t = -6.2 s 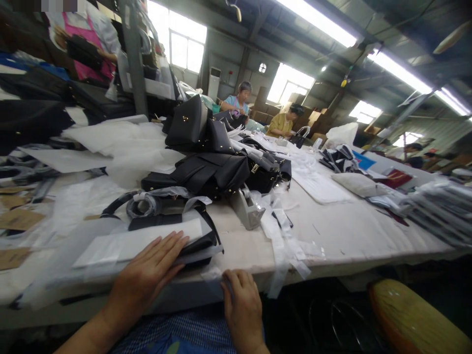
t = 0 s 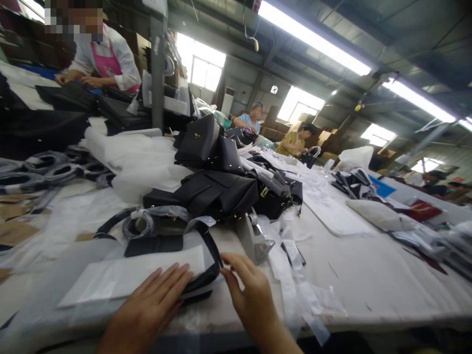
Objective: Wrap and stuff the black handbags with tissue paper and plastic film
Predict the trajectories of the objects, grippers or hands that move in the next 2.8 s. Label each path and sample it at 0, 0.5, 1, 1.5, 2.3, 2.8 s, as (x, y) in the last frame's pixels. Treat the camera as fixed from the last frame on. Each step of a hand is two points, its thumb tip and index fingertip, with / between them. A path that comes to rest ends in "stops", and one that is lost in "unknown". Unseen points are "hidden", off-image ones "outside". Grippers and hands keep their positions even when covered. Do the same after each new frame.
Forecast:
translucent plastic film piece: (206, 280) (192, 228) (189, 239) (192, 256) (197, 267) (195, 265)
right hand: (226, 270)/(220, 257) (201, 216)/(198, 219) (201, 241)/(192, 247) (198, 282)/(188, 281) (218, 298)/(210, 286) outside/(210, 345)

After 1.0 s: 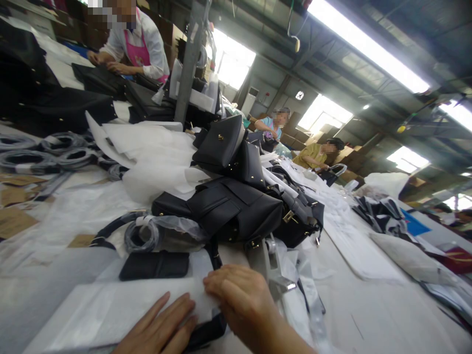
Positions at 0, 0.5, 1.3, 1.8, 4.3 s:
black handbag with tissue wrapping: (147, 290) (144, 292) (142, 280) (143, 278) (149, 286)
translucent plastic film piece: (201, 280) (200, 297) (204, 314) (202, 306) (200, 294)
right hand: (216, 287)/(203, 293) (207, 352)/(192, 344) outside/(219, 351) outside outside

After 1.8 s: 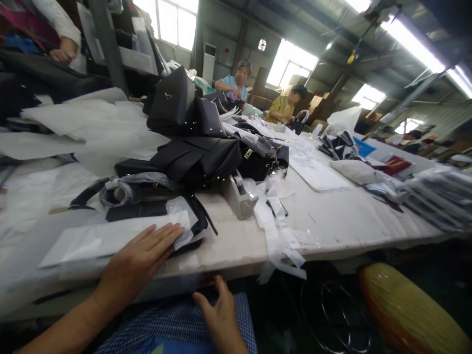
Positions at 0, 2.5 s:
black handbag with tissue wrapping: (136, 231) (145, 236)
left hand: (174, 251)/(183, 228) (163, 250)/(184, 232)
right hand: (197, 293)/(205, 281) (187, 263)/(163, 252)

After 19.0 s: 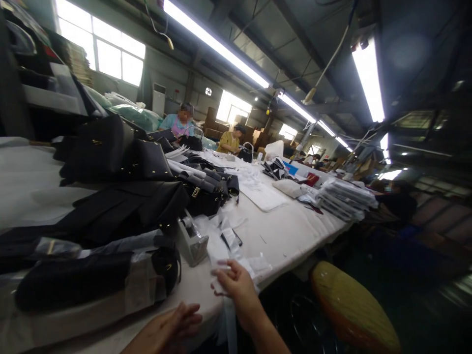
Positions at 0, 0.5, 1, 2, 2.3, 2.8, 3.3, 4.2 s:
black handbag with tissue wrapping: (92, 280) (92, 280) (45, 306) outside outside outside outside outside
translucent plastic film piece: (144, 282) (144, 282) (98, 312) outside outside outside outside outside
translucent plastic film strip: (227, 300) (102, 343) outside outside hidden hidden hidden hidden
left hand: (181, 305)/(198, 309) (118, 328)/(131, 326) outside outside outside unknown
right hand: (215, 268)/(216, 264) (195, 293)/(192, 274) (135, 320)/(140, 278) outside outside outside outside outside

